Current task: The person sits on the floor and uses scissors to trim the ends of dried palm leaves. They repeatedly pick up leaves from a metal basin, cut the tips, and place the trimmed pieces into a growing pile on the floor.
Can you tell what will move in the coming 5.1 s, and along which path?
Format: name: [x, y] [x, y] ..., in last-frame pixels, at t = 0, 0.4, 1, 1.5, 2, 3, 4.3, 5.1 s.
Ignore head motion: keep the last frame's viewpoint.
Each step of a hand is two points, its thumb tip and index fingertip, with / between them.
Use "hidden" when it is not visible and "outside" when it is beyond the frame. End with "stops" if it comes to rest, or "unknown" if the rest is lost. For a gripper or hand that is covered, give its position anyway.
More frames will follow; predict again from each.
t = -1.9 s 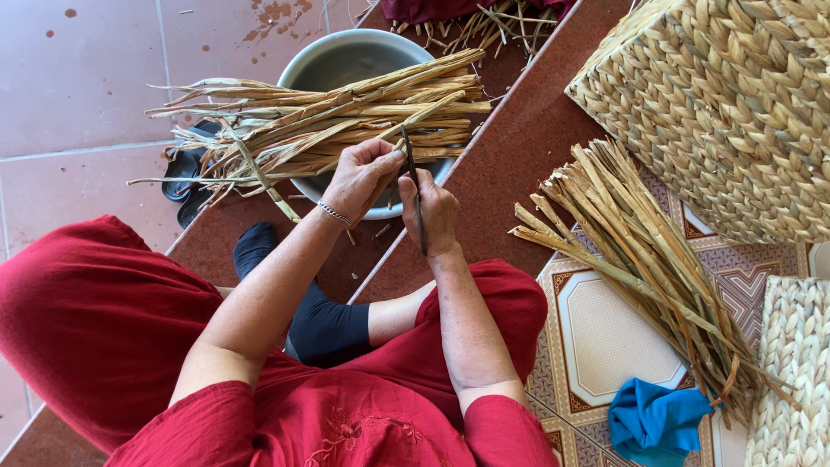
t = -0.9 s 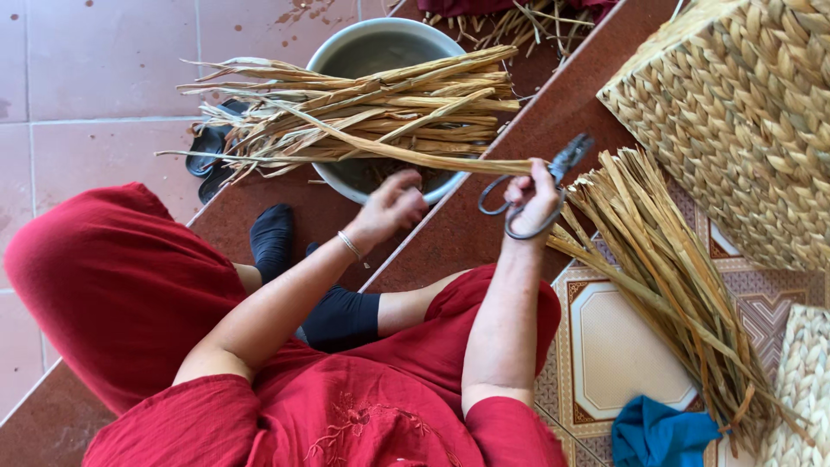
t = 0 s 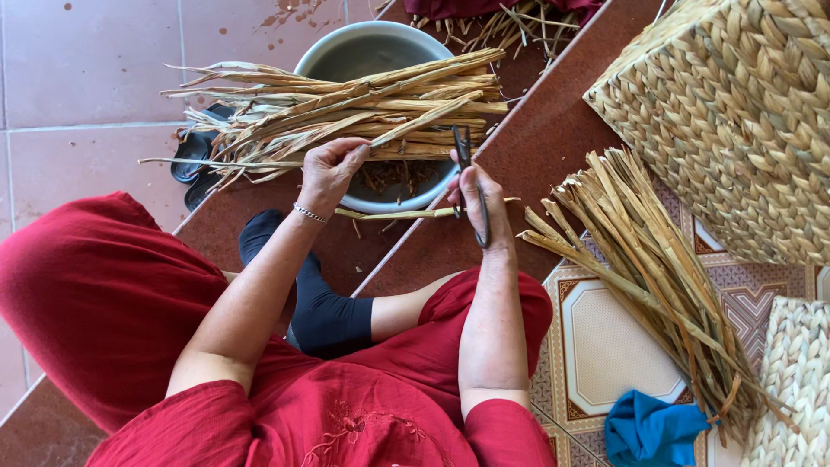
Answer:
black metal scissors: [468, 184] [442, 181] [402, 205] [647, 285] [615, 299] [531, 179] [428, 194] [415, 199]
dried palm leaf: [345, 213] [353, 213] [384, 196] [689, 281] [666, 319] [650, 292] stops
dried palm leaf: [318, 161] [318, 161] [318, 161] [318, 161] [318, 161] [352, 208] [324, 241] [321, 242]
left hand: [366, 150]/[369, 145] [370, 161]/[370, 155] [306, 90]/[308, 79] [342, 130]/[342, 115] [359, 147]/[358, 135] [388, 195]/[385, 190] [409, 163]/[407, 163] [400, 156]/[401, 156]
right hand: [470, 175]/[455, 157] [433, 170]/[429, 163] [394, 202]/[402, 196] [679, 267]/[664, 267] [676, 317]/[659, 300] [512, 158]/[532, 157] [421, 188]/[425, 171] [400, 195]/[422, 183]

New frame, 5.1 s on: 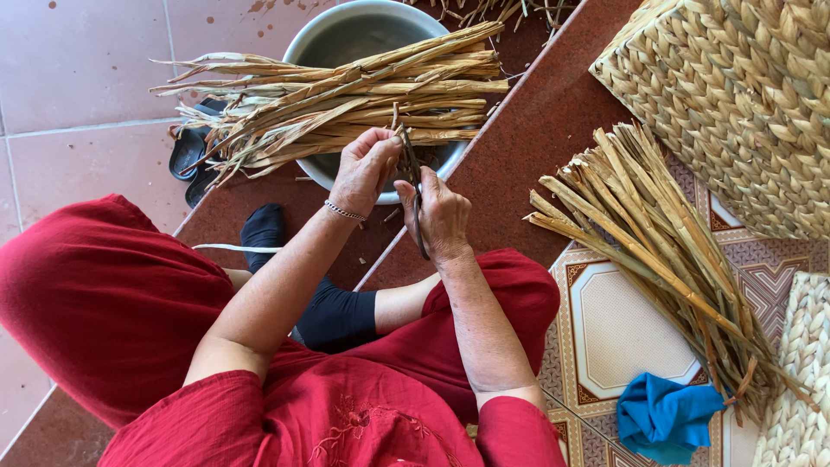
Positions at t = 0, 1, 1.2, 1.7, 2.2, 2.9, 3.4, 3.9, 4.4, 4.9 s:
black metal scissors: [414, 184] [489, 162] [512, 172] [534, 173] [448, 168] [398, 199] [624, 218] [675, 298] [684, 304] [655, 277]
dried palm leaf: [318, 233] [354, 179] [351, 155] [316, 193] [341, 229] [365, 205] [641, 217] [679, 274] hidden hidden
bunch of dried palm leaves: [335, 78] [335, 78] [335, 78] [335, 78] [335, 78] [335, 78] [335, 78] [335, 78] [335, 78] [333, 95]
left hand: [396, 139]/[397, 140] [415, 199]/[416, 188] [371, 154]/[364, 142] [267, 85]/[286, 78] [376, 160]/[379, 156] [306, 109]/[322, 115] [291, 120]/[327, 94] [339, 128]/[353, 121] [357, 118]/[342, 88] [332, 155]/[316, 73]
right hand: [398, 181]/[420, 167] [480, 149]/[470, 154] [515, 153]/[504, 156] [520, 149]/[549, 151] [434, 161]/[440, 141] [390, 218]/[403, 206] [617, 190]/[610, 190] [718, 287]/[702, 284] [736, 315]/[711, 275] [679, 260]/[673, 256]

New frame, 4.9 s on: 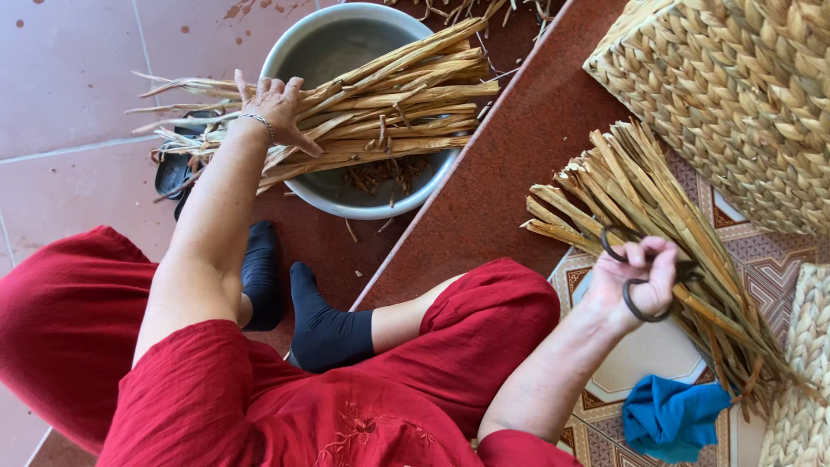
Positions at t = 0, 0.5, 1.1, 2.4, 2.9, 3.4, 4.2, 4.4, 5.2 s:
black metal scissors: [655, 270] [588, 197] [506, 155] [471, 157] [456, 156] [417, 180] [417, 180] [424, 175] [511, 166]
bunch of dried palm leaves: [318, 97] [269, 70] hidden hidden hidden hidden hidden hidden hidden
dried palm leaf: hidden hidden hidden [322, 240] [320, 249] [335, 258] [325, 270] [326, 266] [363, 154]
left hand: [320, 159]/[298, 74] [274, 78]/[264, 75] [298, 186]/[270, 128] [417, 177]/[417, 161] [422, 166]/[419, 159] [391, 132]/[398, 134] [401, 147]/[404, 149] [401, 143]/[404, 144] [313, 149]/[330, 149]
right hand: [679, 251]/[673, 248] [589, 173]/[596, 165] [505, 136]/[496, 137] [441, 163]/[456, 139] [430, 165]/[444, 143] [398, 180]/[413, 151] [403, 177]/[415, 155] [415, 168]/[412, 165] [516, 141]/[507, 152]

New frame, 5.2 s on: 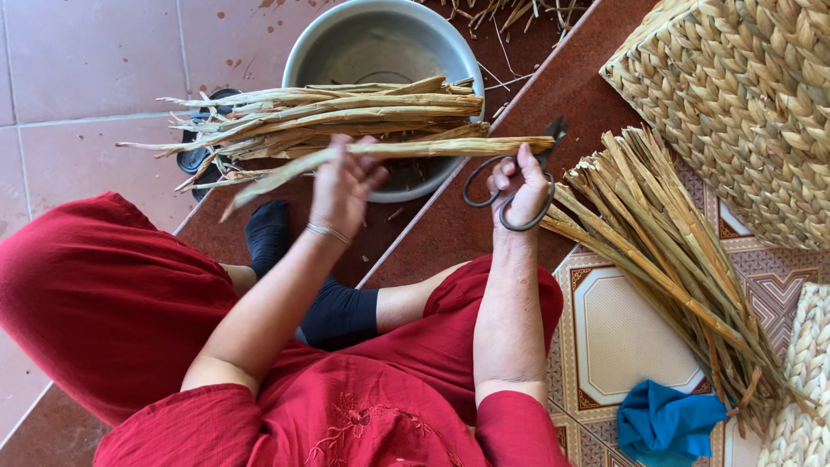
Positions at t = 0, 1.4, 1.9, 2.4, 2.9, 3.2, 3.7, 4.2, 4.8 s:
black metal scissors: [525, 171] [452, 169] [397, 195] [681, 251] [677, 295] [656, 297] [510, 167] [466, 150] [419, 173]
dried palm leaf: [383, 149] [368, 235] [382, 193] [711, 225] [681, 266] hidden hidden hidden hidden
dried palm leaf: hidden hidden hidden hidden hidden hidden [359, 172] [327, 213] [306, 226]
left hand: [335, 139]/[351, 142] [363, 153]/[375, 164] [272, 76]/[301, 71] [316, 108]/[342, 104] [382, 160]/[379, 139] [383, 159]/[382, 150] [382, 171]/[380, 161] [426, 165]/[421, 152] [408, 130]/[410, 125]
right hand: [532, 147]/[522, 157] [434, 169]/[432, 157] [392, 197]/[402, 195] [714, 235]/[694, 234] [714, 287]/[697, 281] [698, 290]/[682, 276] [498, 147]/[499, 145] [437, 151]/[449, 138] [404, 172]/[422, 150]

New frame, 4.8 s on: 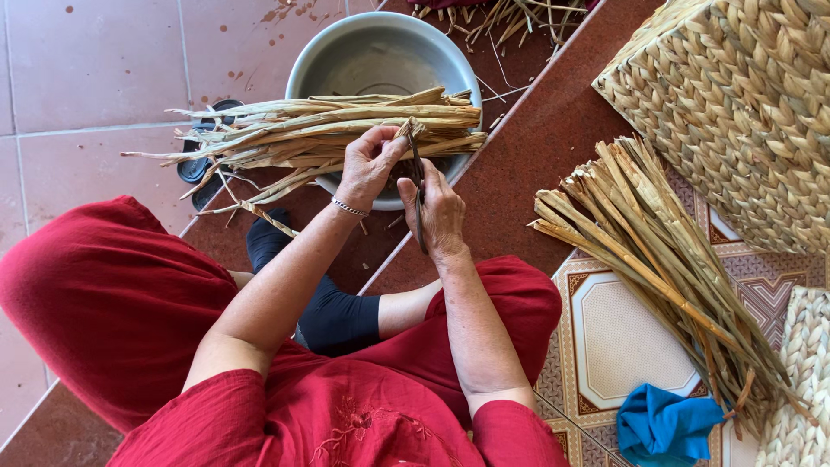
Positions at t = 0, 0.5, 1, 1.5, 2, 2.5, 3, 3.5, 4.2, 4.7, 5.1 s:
black metal scissors: [416, 182] [419, 183] [422, 182] [440, 173] [489, 158] [507, 164] [502, 169] [431, 172] [398, 199] [623, 225] [656, 269]
dried palm leaf: [305, 233] [298, 234] [298, 235] [302, 228] [319, 142] [324, 134] [321, 192] [340, 212] [344, 199] [753, 239] [708, 272]
left hand: [405, 140]/[407, 135] [408, 146]/[410, 147] [405, 144]/[408, 150] [410, 164]/[410, 146] [353, 129]/[356, 125] [147, 66]/[171, 59] [301, 85]/[313, 83] [355, 149]/[359, 144] [273, 98]/[287, 96] [231, 101]/[264, 82] [304, 126]/[324, 120]
right hand: [402, 180]/[419, 160] [406, 176]/[421, 160] [410, 171]/[415, 168] [418, 163]/[421, 163] [478, 138]/[473, 135] [488, 152]/[489, 152] [482, 152]/[505, 144] [421, 163]/[415, 157] [399, 199]/[403, 194] [633, 194]/[628, 191] [695, 254]/[690, 252]

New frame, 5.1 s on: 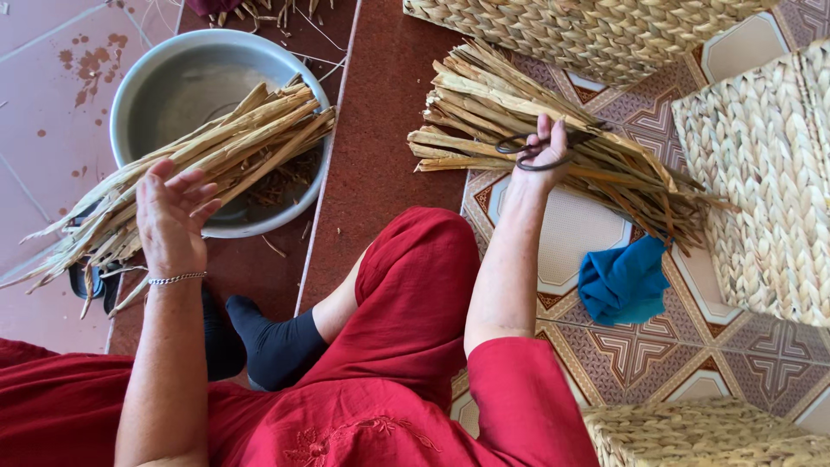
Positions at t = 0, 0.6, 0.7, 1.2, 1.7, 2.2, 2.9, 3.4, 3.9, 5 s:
black metal scissors: [551, 143] [503, 160] [467, 146] [371, 129] [335, 131] [329, 138] [288, 181] [286, 181] [291, 167] [344, 125]
dried palm leaf: [558, 119] [508, 117] [508, 117] [508, 117] [508, 117] [508, 117] [508, 117] [508, 117] [508, 117] hidden
dried palm leaf: hidden hidden hidden [209, 208] [235, 266] [250, 276] [244, 286] [245, 286] [247, 286] [176, 198]
left hand: [147, 178]/[168, 163] [230, 144]/[226, 139] [245, 141]/[242, 134] [280, 164]/[270, 161] [303, 166]/[295, 156] [299, 166]/[303, 166] [251, 149]/[256, 147] [254, 153]/[263, 153] [257, 153]/[257, 143] outside
right hand: [573, 112]/[569, 112] [530, 142]/[508, 139] [490, 122]/[468, 120] [346, 122]/[356, 116] [318, 150]/[313, 124] [306, 158]/[308, 137] [268, 192]/[281, 154] [267, 187]/[279, 155] [273, 175]/[280, 167] [325, 104]/[320, 111]

